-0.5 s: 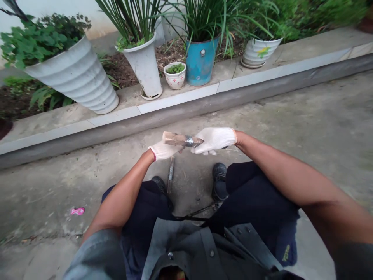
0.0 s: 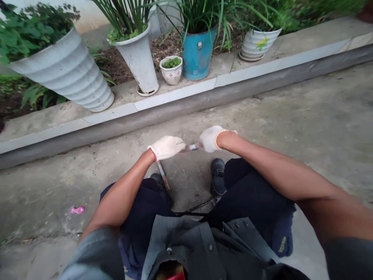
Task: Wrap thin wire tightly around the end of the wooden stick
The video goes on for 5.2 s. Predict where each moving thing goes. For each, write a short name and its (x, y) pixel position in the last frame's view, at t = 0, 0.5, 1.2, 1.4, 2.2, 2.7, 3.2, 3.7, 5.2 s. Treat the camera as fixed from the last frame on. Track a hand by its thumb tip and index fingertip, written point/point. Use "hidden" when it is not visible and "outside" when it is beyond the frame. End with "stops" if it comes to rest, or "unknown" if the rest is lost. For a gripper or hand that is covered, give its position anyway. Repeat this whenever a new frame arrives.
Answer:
wooden stick with wire-wrapped pointed end: (194, 146) (181, 138) (179, 126) (179, 124) (181, 137) (180, 135) (179, 139) (179, 143) hidden
right hand: (204, 151)/(205, 148) (193, 147)/(199, 145) (192, 131)/(196, 131) (189, 133)/(197, 132) (197, 143)/(198, 141) (192, 149)/(196, 149) unknown

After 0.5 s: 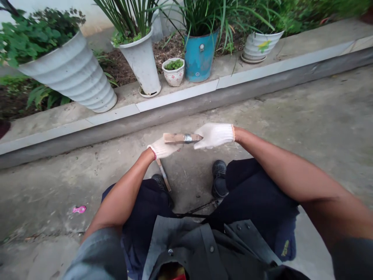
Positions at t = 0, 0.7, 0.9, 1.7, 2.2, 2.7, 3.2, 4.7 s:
wooden stick with wire-wrapped pointed end: (182, 138) (181, 127) (181, 124) (182, 138) (182, 136) (181, 140) (180, 144) hidden
left hand: (182, 146)/(182, 149) (187, 145)/(183, 152) (185, 146)/(181, 153) (186, 150)/(179, 158) (181, 149)/(178, 153) unknown
right hand: (194, 148)/(201, 146) (194, 132)/(198, 132) (191, 134)/(198, 133) (198, 144)/(200, 142) (194, 150)/(198, 150) unknown

